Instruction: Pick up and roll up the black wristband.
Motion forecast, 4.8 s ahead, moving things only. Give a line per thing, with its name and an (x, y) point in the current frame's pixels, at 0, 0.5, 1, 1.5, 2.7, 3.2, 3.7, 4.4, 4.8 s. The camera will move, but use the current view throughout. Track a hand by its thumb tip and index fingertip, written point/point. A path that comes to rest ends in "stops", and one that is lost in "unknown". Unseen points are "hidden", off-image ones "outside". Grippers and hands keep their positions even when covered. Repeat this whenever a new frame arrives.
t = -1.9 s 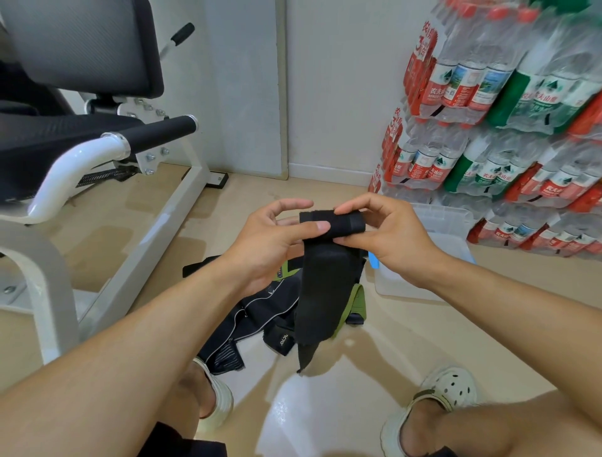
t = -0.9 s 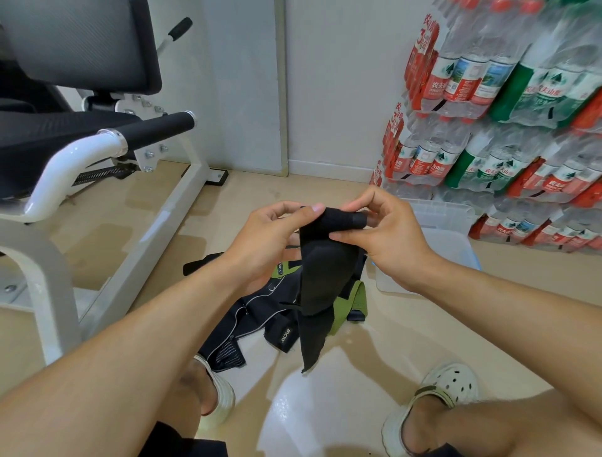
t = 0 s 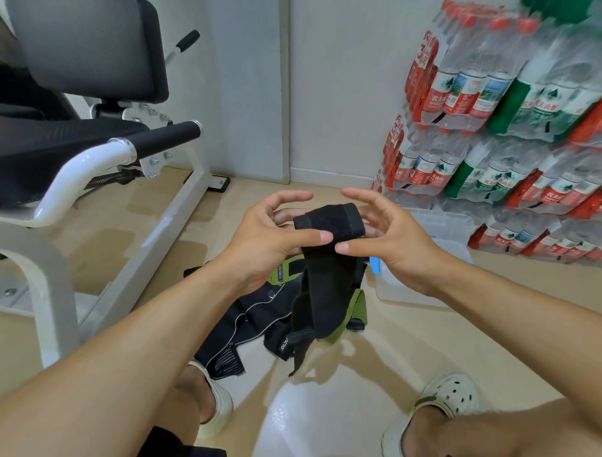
black wristband with yellow lettering: (329, 269) (327, 270) (326, 271) (330, 276) (326, 282) (324, 269) (316, 266) (323, 263) (324, 248)
left hand: (324, 244)/(313, 201) (329, 253)/(317, 206) (324, 216)/(327, 229) (333, 235)/(325, 227) (330, 221)/(327, 216) (318, 226)/(314, 213) (320, 252)/(310, 198) (316, 219)/(318, 217) (320, 237)/(312, 204)
right hand: (338, 250)/(341, 195) (336, 253)/(333, 218) (330, 252)/(334, 220) (335, 251)/(338, 225) (330, 249)/(337, 207) (331, 253)/(331, 222) (339, 228)/(324, 226) (333, 248)/(340, 208) (345, 232)/(341, 213)

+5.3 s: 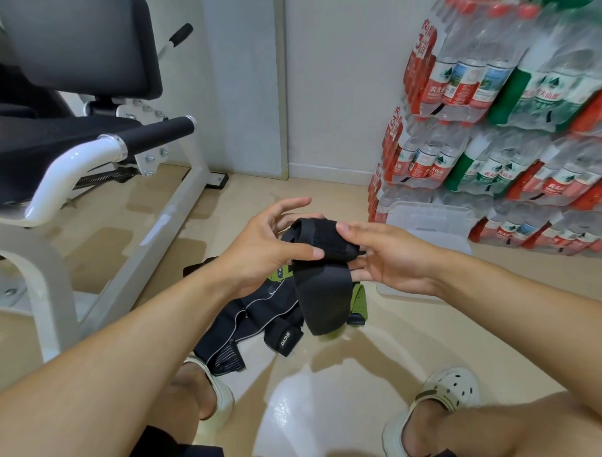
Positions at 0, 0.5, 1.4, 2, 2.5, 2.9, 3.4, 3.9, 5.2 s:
black wristband with yellow lettering: (323, 259) (323, 250) (312, 233) (318, 238) (329, 248) (324, 250) (325, 239) (324, 243) (329, 243)
left hand: (320, 259)/(313, 204) (318, 234)/(315, 211) (332, 236)/(311, 211) (329, 246)/(320, 204) (336, 238)/(323, 217) (325, 253)/(315, 219) (319, 227)/(320, 232) (314, 224)/(324, 232) (332, 242)/(331, 241)
right hand: (339, 227)/(322, 232) (334, 236)/(344, 197) (295, 264)/(317, 208) (335, 232)/(320, 216) (336, 225)/(329, 220) (334, 225)/(326, 210) (333, 237)/(329, 209) (336, 261)/(331, 222) (338, 249)/(333, 235)

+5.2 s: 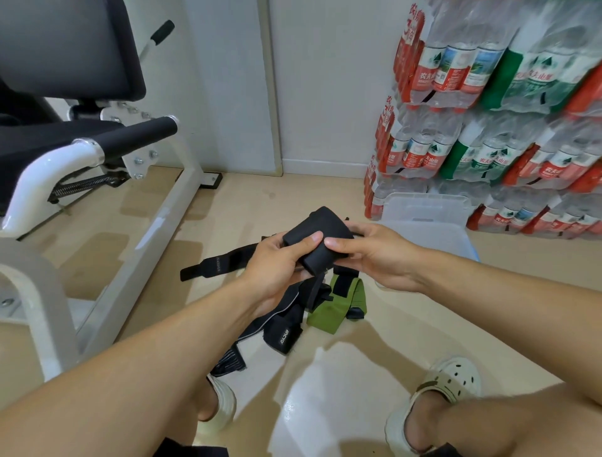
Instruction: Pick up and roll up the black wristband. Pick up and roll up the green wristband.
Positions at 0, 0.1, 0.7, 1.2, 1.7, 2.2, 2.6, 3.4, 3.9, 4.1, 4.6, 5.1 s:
black wristband with yellow lettering: (318, 239) (324, 243) (388, 288) (390, 308) stops
green wristband with black velcro: (338, 304) (338, 304) (338, 304) (338, 304) (338, 304) (333, 304) (339, 305) (270, 273) (306, 250) (330, 239) (254, 238) (251, 260)
green wristband with black velcro: (294, 257) (294, 257) (294, 257) (294, 257) (294, 257) (294, 257) (294, 257) (294, 257) (294, 257) (294, 257) (279, 254) (283, 260)
dark grey strap: hidden hidden hidden (319, 264) (324, 267) (319, 273) (308, 277) (311, 299) stops
left hand: (320, 238)/(320, 237) (326, 240)/(326, 241) (352, 250)/(342, 255) (363, 289)/(350, 272) (341, 295)/(337, 274) (314, 287)/(317, 268) (295, 276)/(299, 259) (275, 264)/(262, 266) (319, 231)/(303, 233) (342, 221)/(326, 218) (263, 232)/(254, 238) (249, 242)/(237, 249)
right hand: (327, 245)/(323, 230) (333, 248)/(327, 234) (380, 289)/(394, 280) (387, 303)/(393, 301) (395, 296)/(410, 296) (340, 292)/(349, 287) (339, 283)/(348, 281) (283, 251)/(273, 240) (324, 261)/(325, 256) (366, 256)/(364, 246) (308, 258)/(306, 249) (296, 271)/(298, 246)

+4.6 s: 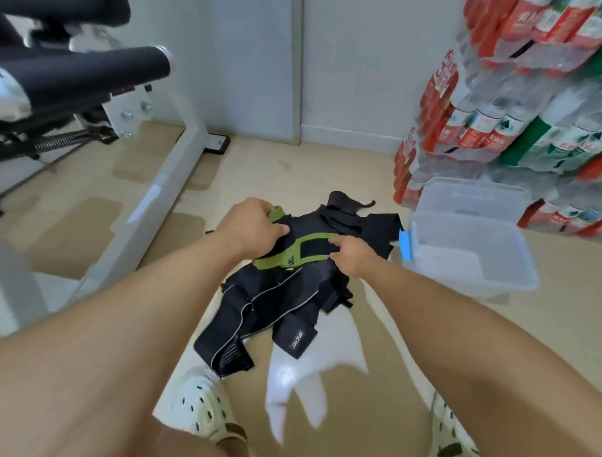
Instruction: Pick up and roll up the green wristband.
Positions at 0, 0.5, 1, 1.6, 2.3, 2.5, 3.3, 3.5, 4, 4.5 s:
green wristband with black velcro: (274, 231) (266, 251) (243, 257) (271, 225) (316, 236) (318, 213) (278, 214) (254, 201) (273, 281) (296, 291)
green wristband with black velcro: (303, 251) (302, 250) (309, 238) (337, 268) (437, 244) (428, 259) hidden hidden (418, 378) (406, 405)
left hand: (287, 225)/(274, 232) (266, 235)/(252, 245) (253, 213)/(243, 218) (271, 163)/(293, 167) (321, 146)/(344, 161) (328, 173)/(349, 172) (249, 192)/(265, 184) (230, 183)/(242, 170) (316, 220)/(324, 176) (332, 249)/(331, 166)
right hand: (334, 253)/(331, 240) (314, 262)/(318, 233) (313, 225)/(323, 221) (358, 260)/(336, 210) (352, 181)/(382, 191) (362, 175)/(370, 164) (336, 226)/(334, 213) (357, 197)/(350, 190) (355, 225)/(341, 192) (344, 273)/(335, 270)

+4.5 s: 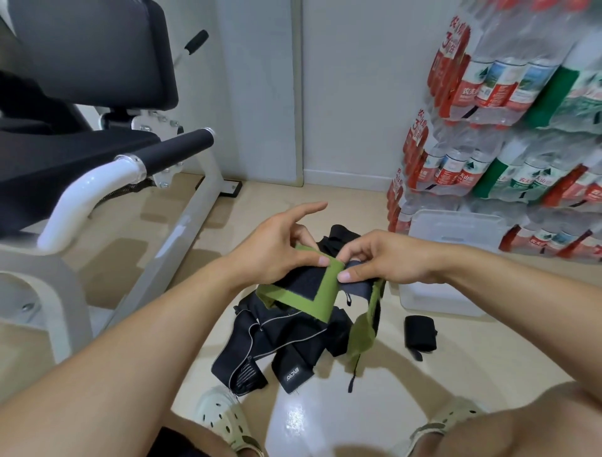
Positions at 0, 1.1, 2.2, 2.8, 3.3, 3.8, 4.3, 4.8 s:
green wristband with black velcro: (306, 285) (293, 253) (313, 211) (315, 214) (321, 229) (340, 242) (328, 248) (330, 246)
green wristband with black velcro: (365, 318) (342, 299) (341, 291) (340, 297) (337, 327) (320, 350) (322, 354) (332, 367)
left hand: (330, 261)/(326, 203) (281, 226)/(287, 210) (316, 220)/(321, 205) (328, 232)/(318, 207) (320, 206)/(322, 194) (335, 248)/(342, 219) (332, 232)/(324, 215) (341, 221)/(332, 209)
right hand: (339, 278)/(332, 276) (337, 234)/(338, 230) (331, 222)/(339, 219) (329, 217)/(346, 208) (326, 272)/(339, 270) (350, 195)/(343, 191) (345, 209)/(338, 218) (343, 199)/(338, 205)

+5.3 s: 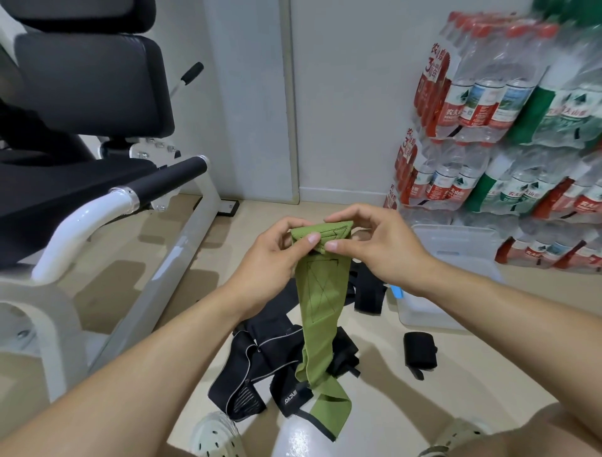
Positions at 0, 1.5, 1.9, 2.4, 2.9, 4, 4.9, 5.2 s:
green wristband with black velcro: (322, 278) (326, 281) (330, 283) (326, 284) (331, 278) (328, 272) (337, 273) (342, 275)
green wristband with black velcro: (325, 400) (326, 409) (324, 412) (323, 407) (324, 396) (330, 376) stops
left hand: (314, 235)/(318, 231) (315, 238)/(315, 235) (320, 240)/(320, 237) (320, 258)/(313, 231) (312, 230)/(325, 239) (303, 227)/(321, 238) (337, 243)/(328, 232) (332, 241)/(333, 235)
right hand: (325, 247)/(326, 225) (326, 253)/(329, 231) (328, 255)/(335, 235) (329, 257)/(324, 228) (330, 252)/(327, 224) (324, 254)/(326, 224) (336, 256)/(335, 220) (335, 248)/(339, 225)

